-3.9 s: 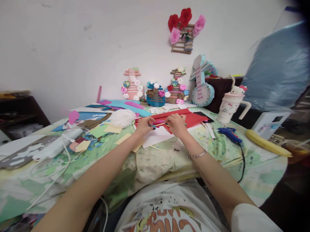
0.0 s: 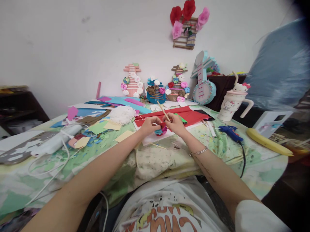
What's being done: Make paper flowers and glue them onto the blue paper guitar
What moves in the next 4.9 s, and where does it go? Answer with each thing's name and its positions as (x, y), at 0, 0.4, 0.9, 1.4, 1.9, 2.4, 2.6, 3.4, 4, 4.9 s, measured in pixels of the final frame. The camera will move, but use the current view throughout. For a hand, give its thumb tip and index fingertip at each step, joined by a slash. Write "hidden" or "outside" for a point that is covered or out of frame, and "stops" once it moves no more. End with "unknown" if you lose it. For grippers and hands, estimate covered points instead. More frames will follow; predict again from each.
blue, pink and red crepe paper bundle: (161, 130) (159, 123) (159, 127) stops
left hand: (161, 128)/(160, 125) (156, 120)/(156, 119) (159, 122)/(158, 119) (161, 123)/(159, 122) (162, 124)/(158, 122) (161, 124)/(158, 122) (161, 123)/(158, 122) (160, 122)/(157, 120) (162, 123)/(158, 119) (162, 125)/(158, 122)

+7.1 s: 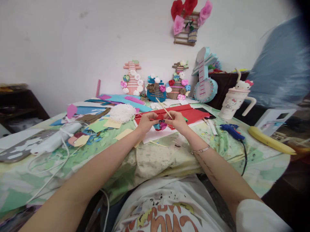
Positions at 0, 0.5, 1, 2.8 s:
thin wooden stick: (164, 108) (164, 109) (164, 109) (161, 115)

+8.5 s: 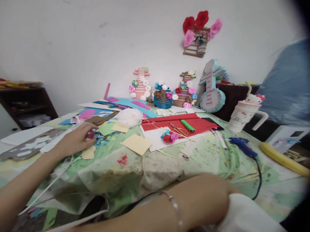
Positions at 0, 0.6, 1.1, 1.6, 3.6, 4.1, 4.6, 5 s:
blue, pink and red crepe paper bundle: (170, 137) (170, 137) (168, 140) (165, 137) stops
thin wooden stick: hidden hidden hidden (171, 116) (165, 120) stops
smartphone: hidden hidden hidden hidden hidden (41, 131) (57, 131) (60, 135)
left hand: (95, 139)/(98, 129) (157, 130)/(153, 133) (170, 136)/(166, 136) (169, 130)/(166, 129) unknown

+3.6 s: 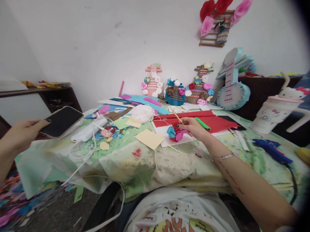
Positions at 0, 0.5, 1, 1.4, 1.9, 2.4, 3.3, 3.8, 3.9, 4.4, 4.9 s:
smartphone: hidden (71, 122) (83, 122) (86, 126) (87, 127) (91, 130) (98, 133) stops

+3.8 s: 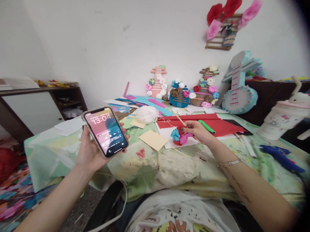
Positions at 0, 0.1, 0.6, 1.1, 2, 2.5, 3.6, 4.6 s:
smartphone: (106, 132) (106, 132) (106, 132) (107, 132) (111, 137) (111, 139) (94, 131) (76, 136)
left hand: (89, 124)/(117, 122) (89, 124)/(116, 122) (89, 124)/(117, 122) (91, 125)/(118, 122) (116, 142)/(124, 127) (115, 146)/(126, 128) (88, 123)/(105, 122) (87, 140)/(66, 123)

